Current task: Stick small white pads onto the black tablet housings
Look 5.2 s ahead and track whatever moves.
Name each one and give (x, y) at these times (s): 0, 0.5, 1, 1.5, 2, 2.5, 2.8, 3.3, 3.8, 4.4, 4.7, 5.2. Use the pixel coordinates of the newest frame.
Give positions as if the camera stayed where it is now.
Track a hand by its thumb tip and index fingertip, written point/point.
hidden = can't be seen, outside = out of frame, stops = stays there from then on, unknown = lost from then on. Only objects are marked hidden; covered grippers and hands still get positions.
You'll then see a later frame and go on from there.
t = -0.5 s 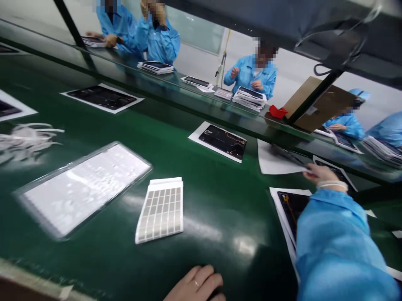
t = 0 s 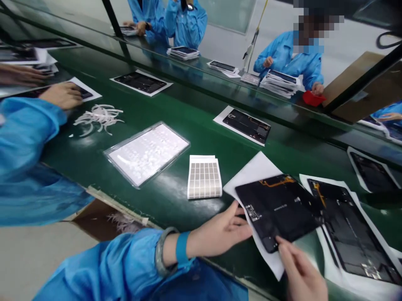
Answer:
black tablet housing: (280, 211) (279, 230) (273, 236) stops
white paper liner sheet: (264, 201) (262, 209) stops
small grey adhesive patch: hidden hidden hidden (217, 169) (225, 167) (250, 220) (246, 225) (240, 233) (240, 232) (240, 232) (243, 233) (243, 233)
left hand: (252, 232)/(251, 198) (213, 167)/(213, 162) (216, 166)/(212, 164) (215, 169)/(211, 168) (214, 169)/(212, 164) (239, 245)/(241, 241) (237, 243)/(240, 239) (234, 240)/(235, 239) (234, 239)/(235, 238) (232, 240)/(239, 234) (234, 240)/(239, 235) (234, 244)/(239, 233)
right hand: (284, 245)/(276, 240) (264, 240)/(255, 235) (223, 178)/(223, 171) (218, 171)/(219, 171) (229, 165)/(229, 170) (255, 219)/(254, 223) (251, 222)/(250, 231) (244, 230)/(244, 238) (244, 229)/(243, 239) (243, 230)/(243, 239) (268, 223)/(265, 219) (258, 217)/(258, 221)

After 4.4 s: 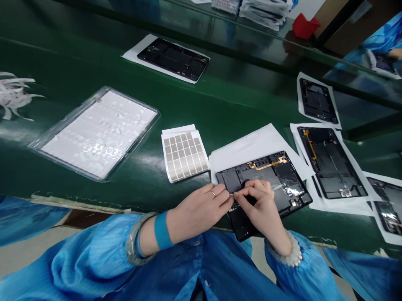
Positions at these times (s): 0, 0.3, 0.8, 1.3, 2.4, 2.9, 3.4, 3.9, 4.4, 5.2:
left hand: (225, 204)/(232, 197) (227, 204)/(231, 198) (228, 207)/(232, 196) (229, 207)/(230, 189) (107, 99)/(99, 90) (108, 101)/(101, 91) unknown
right hand: (235, 192)/(236, 200) (260, 181)/(256, 178) (249, 177)/(249, 180) (249, 177)/(250, 181) unknown

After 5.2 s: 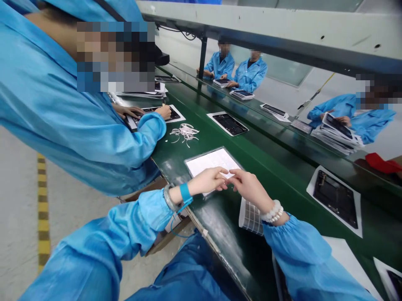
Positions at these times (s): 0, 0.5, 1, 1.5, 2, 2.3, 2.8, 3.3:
black tablet housing: (323, 291) (323, 291) (323, 291) (323, 291) (323, 291) outside outside outside
small white pad: (228, 176) (227, 181) (226, 182) (257, 203) outside outside outside hidden
left hand: (226, 180)/(230, 175) (224, 181)/(226, 181) (220, 177)/(223, 179) (255, 203)/(254, 201) outside outside outside outside
right hand: (230, 179)/(225, 176) (228, 185)/(224, 191) (230, 186)/(229, 194) (260, 206)/(257, 214) outside outside outside outside

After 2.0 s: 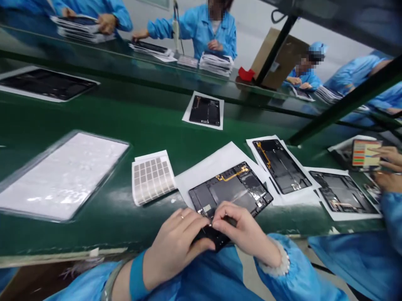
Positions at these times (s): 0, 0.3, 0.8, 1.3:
black tablet housing: (230, 199) (228, 203) (224, 203) (222, 203)
small white pad: (211, 223) (250, 217) (260, 208) hidden
left hand: (214, 238)/(207, 227) (207, 230)/(206, 233) stops
right hand: (217, 216)/(220, 225) (253, 209)/(255, 215) (260, 203)/(261, 208) (257, 197)/(262, 192)

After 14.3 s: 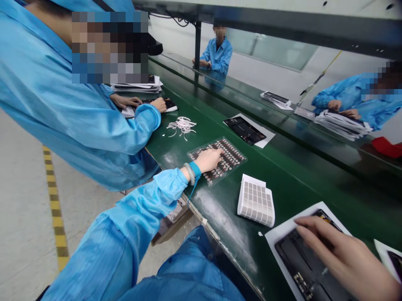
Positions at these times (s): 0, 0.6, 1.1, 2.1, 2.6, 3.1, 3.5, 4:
black tablet housing: (320, 263) (320, 263) (320, 263) (320, 263) (320, 263) (338, 266) (331, 279) (335, 276)
left hand: (219, 158)/(223, 155) (231, 166)/(234, 166) (234, 178)/(234, 180) (217, 162)/(220, 164) (291, 238)/(291, 229) outside (311, 294)/(291, 281) outside
right hand: (291, 225)/(290, 220) (226, 169)/(227, 175) (236, 177)/(235, 181) (317, 238)/(312, 236) (355, 290)/outside (368, 300)/outside (368, 298)/outside outside

